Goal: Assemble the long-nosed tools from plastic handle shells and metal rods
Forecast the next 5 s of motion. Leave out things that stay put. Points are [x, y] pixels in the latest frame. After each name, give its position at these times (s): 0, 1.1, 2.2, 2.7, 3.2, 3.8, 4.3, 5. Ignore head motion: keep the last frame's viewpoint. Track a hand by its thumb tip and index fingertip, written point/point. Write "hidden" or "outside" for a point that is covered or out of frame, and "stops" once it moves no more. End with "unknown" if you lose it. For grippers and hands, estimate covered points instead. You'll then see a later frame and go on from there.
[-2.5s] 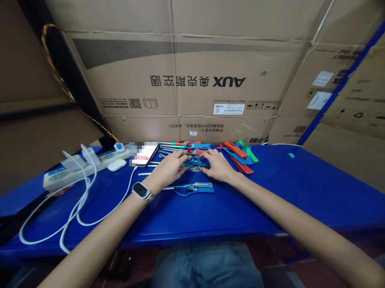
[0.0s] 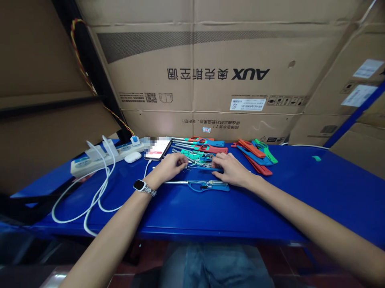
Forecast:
blue handle shell with metal rod: [207, 186] [207, 186] [202, 188] [206, 187] [200, 185] stops
green plastic trigger: hidden [204, 168] [198, 186] [201, 185] [205, 182] [205, 181] stops
left hand: [187, 164]/[188, 166] [201, 170]/[202, 168] [193, 183]/[197, 185] [199, 183]/[198, 184] [198, 186]/[198, 188] stops
right hand: [213, 174]/[214, 171] [205, 170]/[206, 173] [205, 187]/[207, 189] [203, 189]/[205, 183] [205, 184]/[203, 183] [204, 181]/[205, 180] [205, 181]/[204, 179] [203, 181]/[202, 182]

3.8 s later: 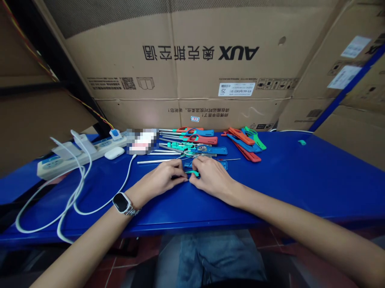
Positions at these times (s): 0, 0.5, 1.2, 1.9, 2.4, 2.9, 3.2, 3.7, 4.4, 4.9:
blue handle shell with metal rod: [188, 176] [188, 176] [188, 176] [189, 175] [197, 176] [200, 172] [200, 172] [194, 176] stops
blue handle cover shell: [215, 150] [215, 150] [215, 150] [215, 150] [215, 150] [206, 149] [204, 149] [200, 167] [199, 171] [199, 171]
left hand: [186, 179]/[187, 181] [187, 178]/[186, 182] [187, 178]/[186, 182] [187, 178]/[187, 182] [187, 173]/[190, 172] [195, 151]/[198, 147] [188, 149]/[192, 145] [183, 172]/[184, 167] [179, 176]/[179, 175] [179, 177]/[177, 176]
right hand: [193, 173]/[194, 172] [194, 172]/[193, 171] [192, 173]/[191, 175] [193, 173]/[192, 175] [202, 161]/[194, 158] [207, 154]/[203, 147] [203, 156]/[198, 147] [203, 174]/[198, 164] [204, 175]/[200, 167] [204, 175]/[202, 168]

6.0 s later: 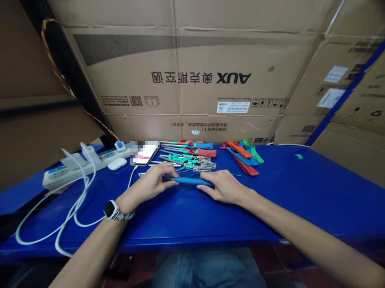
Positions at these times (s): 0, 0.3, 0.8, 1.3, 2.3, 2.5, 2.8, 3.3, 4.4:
blue handle shell with metal rod: [191, 182] [190, 182] [197, 165] [152, 177] [180, 168] [179, 170] [184, 170] [186, 170] [191, 164]
blue handle cover shell: [193, 181] [191, 180] [200, 166] [150, 180] hidden hidden hidden [185, 171] [193, 165]
green plastic trigger: [190, 185] [189, 184] [196, 164] hidden hidden hidden hidden hidden [188, 163]
small green collar ring: hidden hidden hidden hidden [215, 146] [211, 150] [192, 166] [188, 167] [176, 152]
left hand: [179, 182]/[178, 181] [179, 180]/[180, 178] [187, 151]/[186, 155] [172, 145]/[172, 152] [187, 167]/[183, 175] [187, 168]/[186, 174] [192, 170]/[192, 175] [189, 176]/[195, 151] [164, 148]/[159, 143]
right hand: [198, 187]/[203, 185] [197, 184]/[201, 184] [204, 165]/[204, 179] [191, 160]/[194, 166] [215, 142]/[215, 147] [211, 145]/[212, 149] [193, 161]/[196, 161] [185, 168]/[192, 168] [199, 169]/[197, 173]

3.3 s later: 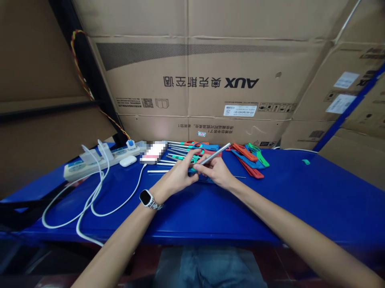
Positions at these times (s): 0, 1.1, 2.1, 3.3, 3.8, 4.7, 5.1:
blue handle shell with metal rod: [192, 170] [197, 164] [194, 189] stops
blue handle cover shell: [192, 170] [199, 165] [197, 188] stops
green plastic trigger: hidden [196, 162] hidden [190, 186] stops
small green collar ring: [195, 166] [184, 152] hidden [171, 192] stops
small translucent purple part: hidden hidden hidden [189, 152] [191, 153] [220, 149] [216, 149]
left hand: [195, 175]/[202, 151] [174, 147]/[169, 143] [202, 177]/[202, 180] [186, 166]/[185, 168] [186, 165]/[186, 167] [198, 173]/[196, 175] [198, 173]/[197, 175]
right hand: [193, 167]/[199, 168] [205, 168]/[203, 172] [219, 173]/[216, 174] [184, 157]/[186, 153] [186, 156]/[188, 153] [214, 149]/[214, 146] [210, 152]/[211, 150]

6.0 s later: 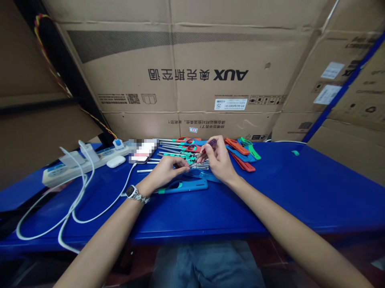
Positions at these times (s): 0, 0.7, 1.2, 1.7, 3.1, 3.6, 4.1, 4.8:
blue handle shell with metal rod: [185, 186] [185, 186] [190, 185] [184, 182] [176, 183] stops
blue handle cover shell: [189, 185] [189, 185] [193, 184] [187, 181] [180, 181] stops
small translucent purple part: [212, 144] [218, 142] [217, 141] [217, 141] [199, 153] [199, 151] [203, 154] [203, 152]
left hand: [191, 169]/[190, 171] [198, 167]/[196, 170] [201, 192]/[198, 182] [192, 188]/[193, 180] [199, 148]/[198, 146] [200, 147]/[200, 148] [204, 149]/[207, 148] [202, 150]/[208, 150]
right hand: [205, 144]/[208, 145] [209, 143]/[213, 145] [210, 140]/[214, 143] [209, 141]/[213, 145] [190, 157]/[193, 158] [193, 158]/[191, 159] [190, 161]/[193, 155] [194, 158]/[192, 156]

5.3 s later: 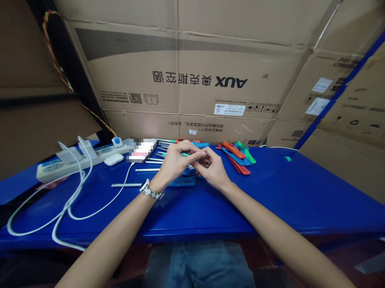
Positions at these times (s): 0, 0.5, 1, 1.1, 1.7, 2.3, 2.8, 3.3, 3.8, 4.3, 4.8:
blue handle shell with metal rod: [179, 182] [179, 182] [179, 182] [179, 182] [179, 182] [179, 182] [183, 181] [183, 181] [183, 181] [180, 183] [199, 158]
blue handle cover shell: [182, 181] [182, 181] [182, 181] [182, 181] [182, 181] [182, 181] [186, 181] [186, 180] [185, 180] [183, 182] [201, 158]
small translucent purple part: [200, 154] [199, 154] [197, 154] [197, 154] [195, 154] [197, 152] [194, 154] [197, 152] [195, 156] [202, 170] hidden
left hand: [206, 153]/[203, 156] [205, 151]/[201, 152] [199, 153]/[204, 150] [202, 154]/[202, 152] [205, 156]/[204, 150] [193, 154]/[196, 155] [193, 186]/[193, 179] [192, 186]/[193, 179] [192, 187]/[192, 179] [179, 187]/[182, 180] [193, 162]/[201, 153]
right hand: [190, 162]/[195, 158] [189, 161]/[200, 161] [191, 161]/[195, 161] [188, 162]/[199, 161] [188, 163]/[198, 161] [193, 160]/[200, 160] [191, 158]/[187, 150] [190, 151]/[202, 152] [188, 158]/[200, 158] [200, 173]/[204, 174] [199, 165]/[196, 159]

